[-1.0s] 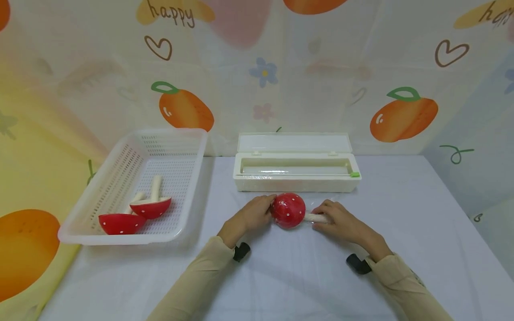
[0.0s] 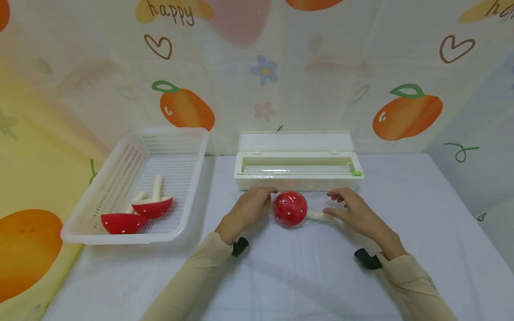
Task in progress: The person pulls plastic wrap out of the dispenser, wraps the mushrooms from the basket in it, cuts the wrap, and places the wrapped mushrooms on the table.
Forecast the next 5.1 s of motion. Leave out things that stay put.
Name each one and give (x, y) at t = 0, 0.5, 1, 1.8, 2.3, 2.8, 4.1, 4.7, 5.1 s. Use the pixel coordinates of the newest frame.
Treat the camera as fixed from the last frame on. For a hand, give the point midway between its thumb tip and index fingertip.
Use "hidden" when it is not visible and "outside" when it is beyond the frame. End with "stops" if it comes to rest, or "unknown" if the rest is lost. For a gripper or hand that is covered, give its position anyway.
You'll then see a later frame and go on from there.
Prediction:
green sliding cutter: (357, 173) (357, 173) (357, 173) (357, 173) (359, 173) (357, 174) (331, 174) (319, 174) (303, 173)
left hand: (269, 196) (286, 187) (312, 179) (344, 170) (352, 172) (350, 171) (325, 172) (314, 173) (297, 174)
right hand: (321, 203) (345, 183) (346, 173) stops

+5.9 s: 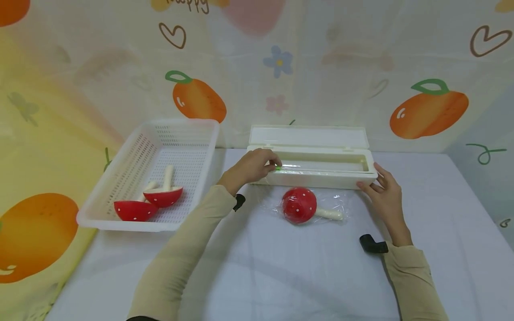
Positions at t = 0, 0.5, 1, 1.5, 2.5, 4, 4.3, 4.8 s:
green sliding cutter: (279, 169) (265, 167) (251, 168) stops
left hand: (273, 168) (261, 168) (246, 168) (260, 172) (269, 190) (293, 207) (302, 206) (302, 206)
right hand: (360, 174) (361, 174) (361, 174) (360, 174) (351, 194) (340, 210) (348, 199) (322, 229)

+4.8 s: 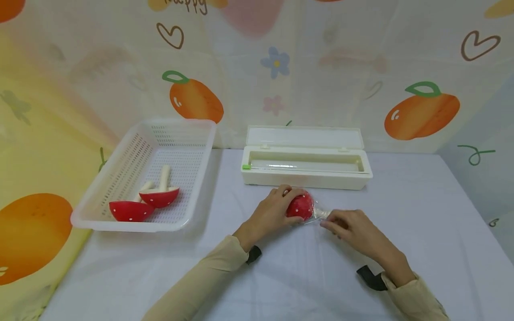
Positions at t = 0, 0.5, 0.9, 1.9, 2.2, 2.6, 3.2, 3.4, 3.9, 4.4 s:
red-capped toy mushroom: (303, 207) (302, 208) (301, 206) (300, 204) (299, 206) (301, 209) (306, 220) (309, 222) (325, 226) (364, 213)
sheet of clear plastic wrap: (315, 211) (313, 212) (307, 210) (307, 209) (306, 210) (306, 212) (309, 220) (311, 221) (324, 224) (363, 210)
left hand: (299, 206) (278, 195) (277, 203) (288, 199) (288, 204) (285, 206) (290, 216) (293, 217) (296, 217) (285, 201)
right hand: (318, 228) (312, 214) (314, 213) (311, 212) (310, 213) (312, 213) (319, 216) (323, 217) (337, 218) (376, 210)

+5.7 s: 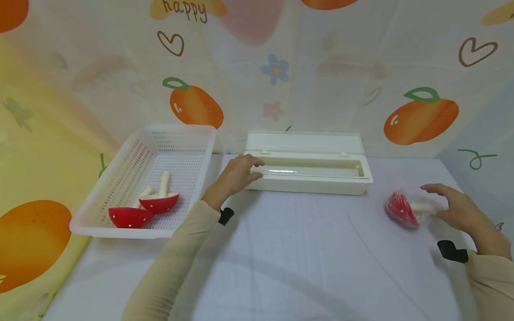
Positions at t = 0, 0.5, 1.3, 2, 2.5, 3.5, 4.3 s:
sheet of clear plastic wrap: (305, 172) (307, 172) (307, 173) (308, 168) (310, 165) (312, 163) (314, 159)
left hand: (259, 171) (262, 174) (262, 172) (262, 165) (261, 159) (259, 156) (258, 149)
right hand: (422, 198) (363, 177) (343, 176) (346, 169) (348, 164) (356, 158) (365, 154)

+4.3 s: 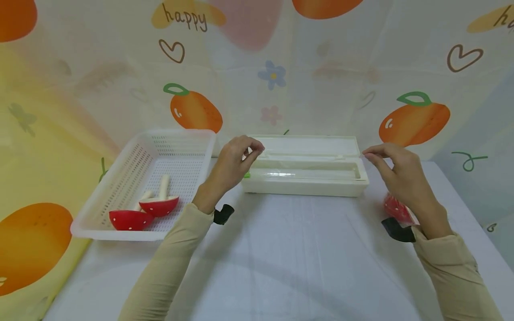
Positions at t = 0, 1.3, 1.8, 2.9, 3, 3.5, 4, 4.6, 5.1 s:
sheet of clear plastic wrap: (311, 161) (314, 175) (312, 189) (307, 211) (307, 212) (307, 216) (305, 217) stops
left hand: (257, 152) (252, 173) (251, 194) (253, 242) (253, 245) (252, 250) (252, 256) (251, 254) (250, 258)
right hand: (360, 155) (381, 184) (383, 210) (358, 255) (358, 257) (359, 261) (354, 265) (347, 262) (346, 254)

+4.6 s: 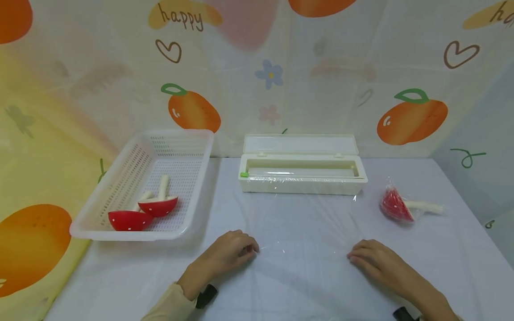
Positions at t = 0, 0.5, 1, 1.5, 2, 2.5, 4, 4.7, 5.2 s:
red-capped toy mushroom: (160, 202) (160, 202) (160, 202) (160, 202) (160, 202) (164, 201) (167, 188) (179, 174) (220, 177)
left hand: (250, 252) (250, 257) (245, 253) (225, 225) (193, 202) (174, 199) (156, 196) (167, 189) (205, 195)
right hand: (346, 260) (345, 252) stops

